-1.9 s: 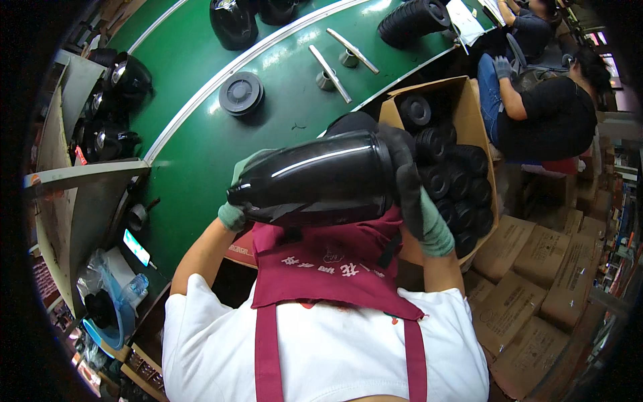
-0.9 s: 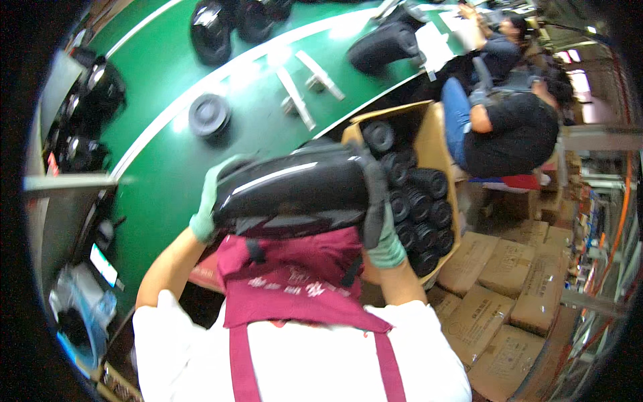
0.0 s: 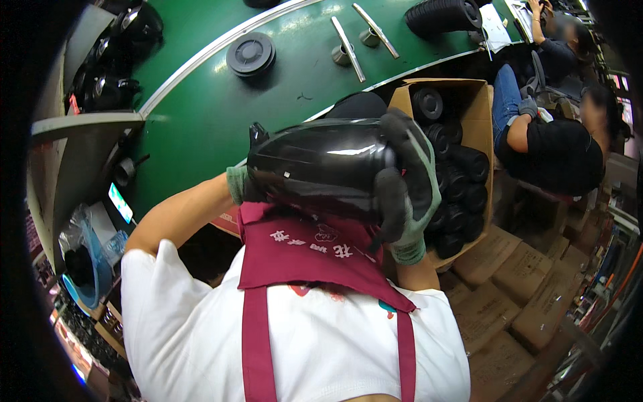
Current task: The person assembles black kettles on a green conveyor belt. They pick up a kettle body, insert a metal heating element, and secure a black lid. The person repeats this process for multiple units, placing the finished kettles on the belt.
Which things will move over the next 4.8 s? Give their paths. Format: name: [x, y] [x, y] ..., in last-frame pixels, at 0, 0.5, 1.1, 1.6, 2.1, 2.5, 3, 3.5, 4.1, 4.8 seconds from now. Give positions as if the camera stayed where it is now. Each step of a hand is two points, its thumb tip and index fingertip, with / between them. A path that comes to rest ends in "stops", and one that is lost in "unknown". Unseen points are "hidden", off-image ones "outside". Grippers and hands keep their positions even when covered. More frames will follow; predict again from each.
glossy black kettle body: [320, 169] [328, 165] [350, 180] [342, 166] [358, 174] [382, 176] [380, 192] [367, 185] [384, 190] [384, 190]
round black base lid: [400, 166] [404, 175] [412, 189] [426, 173] hidden hidden hidden [382, 164] [391, 167] [391, 183]
metal T-handle wrench: [346, 51] [346, 51] [346, 51] [346, 51] [346, 51] [346, 51] [346, 51] [346, 51] [403, 131] [411, 158]
left hand: [291, 166]/[311, 155] [283, 152]/[295, 139] [313, 160]/[323, 129] [286, 137]/[298, 128] [332, 170]/[355, 109] [352, 220]/[365, 192] [372, 239]/[375, 207] [359, 203]/[378, 158] [382, 132]/[406, 92] [388, 162]/[383, 141]
right hand: [390, 177]/[393, 121] [406, 177]/[400, 130] [411, 150]/[380, 142] [457, 168]/[430, 133] [420, 158]/[399, 134] [413, 166]/[400, 146] [409, 177]/[401, 162] [418, 127]/[411, 116] [417, 146]/[408, 127] [419, 158]/[406, 137]

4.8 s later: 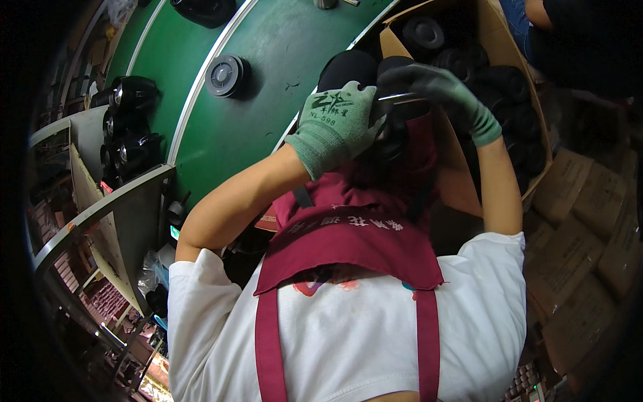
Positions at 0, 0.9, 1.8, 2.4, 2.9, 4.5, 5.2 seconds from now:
glossy black kettle body: [139, 152] [139, 152] [139, 152] [139, 152] [139, 152] [181, 110] [317, 152]
round black base lid: [382, 138] [369, 133] [347, 126] [340, 134] [368, 108] hidden hidden
metal T-handle wrench: [394, 100] [378, 107] [355, 109] [342, 111] [364, 36] [318, 23] [318, 23]
left hand: [381, 114]/[371, 94] [356, 54]/[335, 17] [351, 108]/[330, 99] [323, 109]/[347, 91] [344, 88]/[324, 36] [139, 142]/[134, 136] [270, 177]/[267, 142]
right hand: [412, 96]/[388, 79] [360, 68]/[355, 49] [307, 70]/[311, 69] [351, 101]/[375, 104] [393, 49]/[399, 49] [208, 99]/[165, 87] [360, 122]/[343, 103]

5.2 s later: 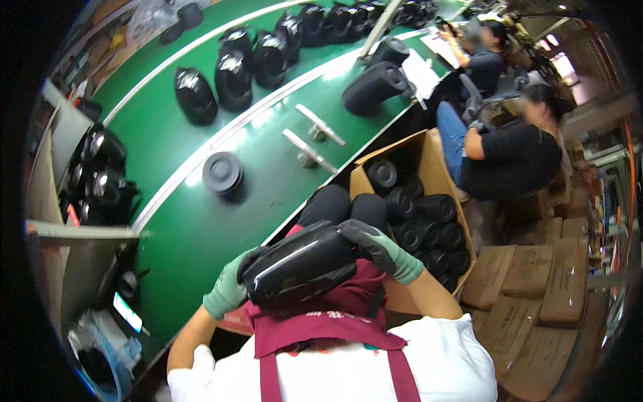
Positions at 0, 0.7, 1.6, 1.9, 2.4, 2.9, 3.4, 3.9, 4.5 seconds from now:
glossy black kettle body: [299, 265] [208, 261] [266, 249] [274, 251] [301, 264] [300, 258] [307, 265] [318, 262] [327, 265]
round black base lid: [221, 171] [222, 170] [321, 226] [336, 230] [360, 252] [374, 244] [377, 254] [382, 244] hidden
short stack of black lids: [224, 178] [224, 179] [282, 187] stops
left hand: [263, 280]/[264, 250] [228, 279]/[214, 257] [243, 268]/[246, 248] [228, 264]/[236, 248] [261, 253]/[260, 234] [264, 247]/[261, 223] [268, 252]/[273, 234] [288, 264]/[287, 229] [298, 260]/[310, 219]
right hand: [351, 245]/[337, 231] [220, 186]/[210, 150] [309, 261]/[307, 193] [327, 258]/[326, 200] [355, 250]/[341, 220] [381, 232]/[356, 213] [361, 241]/[358, 199] [369, 232]/[359, 215] [363, 246]/[342, 224]

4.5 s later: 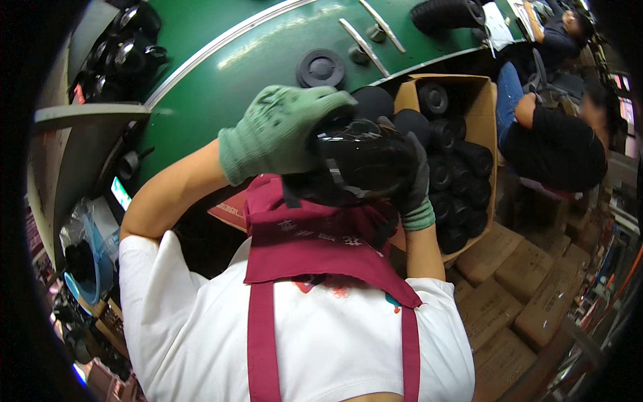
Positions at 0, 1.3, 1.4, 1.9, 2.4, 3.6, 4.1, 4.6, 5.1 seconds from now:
glossy black kettle body: [357, 161] [452, 115] [472, 108] [416, 145] [376, 178] [399, 168] stops
round black base lid: hidden [464, 168] [478, 163] [453, 145] [381, 148] [385, 154] [382, 162] [373, 156] [365, 151]
metal T-handle wrench: [363, 49] [363, 49] [363, 49] [363, 49] [363, 49] [399, 141] [395, 142] [385, 136] [375, 129]
left hand: [325, 145]/[354, 99] [325, 62]/[340, 66] [340, 60]/[343, 53] [360, 108]/[379, 116] [362, 179]/[382, 133] [402, 128]/[408, 118] [392, 134]/[392, 120] [406, 109]/[416, 101] [378, 93]/[396, 53]
right hand: [403, 155]/[385, 123] [431, 212]/[458, 152] [473, 187]/[486, 143] [438, 194]/[462, 149] [429, 162]/[411, 151] [417, 152]/[419, 131] [439, 136]/[431, 118] [375, 173]/[367, 153] [372, 99]/[371, 78]

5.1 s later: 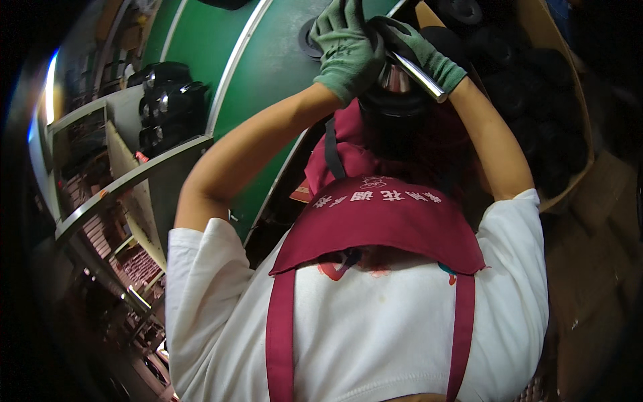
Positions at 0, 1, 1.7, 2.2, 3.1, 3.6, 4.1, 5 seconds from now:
glossy black kettle body: [393, 119] [393, 119] [393, 119] [393, 119] [393, 96] [247, 24] [211, 13] [222, 10]
glossy black kettle body: [179, 103] [179, 103] [179, 103] [179, 103] [179, 103] [179, 103] [178, 86] [327, 136]
round black base lid: [393, 96] [356, 107] [374, 120] [373, 122] [410, 88] hidden hidden hidden
metal T-handle wrench: [404, 68] [344, 103] [363, 96] [377, 99] outside stops
left hand: [370, 32]/outside [372, 87]/[359, 93] [356, 113]/[366, 86] [355, 94]/[385, 78] [411, 136]/[395, 86] [228, 50]/[233, 53] [194, 93]/[185, 86] [296, 151]/[297, 110]
right hand: [374, 41]/[365, 21] [316, 59]/[313, 57] [359, 55]/[372, 62] [391, 93]/[414, 86] [399, 16]/outside [287, 25]/[285, 15] [219, 14]/outside [406, 100]/[391, 85]

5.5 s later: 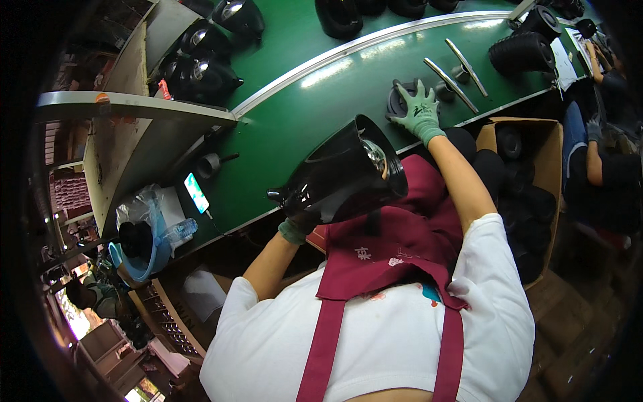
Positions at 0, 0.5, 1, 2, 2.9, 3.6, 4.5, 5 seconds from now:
glossy black kettle body: [342, 176] [397, 172] [417, 191] [436, 195] [443, 199] [461, 225] [485, 224] [453, 205]
round black base lid: [405, 100] [477, 169] [476, 202] [504, 217] [502, 213] hidden [532, 230] [463, 184]
left hand: [327, 188]/[336, 172] [353, 186]/[358, 166] [380, 165]/[384, 148] [386, 164]/[391, 158] [407, 181]/[423, 145] [450, 204]/[490, 158] [414, 253]/[432, 230] [440, 220]/[465, 171]
right hand: [389, 118]/[396, 82] [451, 199]/[467, 137] [466, 192]/[463, 168] [495, 208]/[488, 166] [500, 187]/[487, 160] [473, 217]/[460, 191] [526, 211]/[520, 189] [470, 108]/[481, 91]

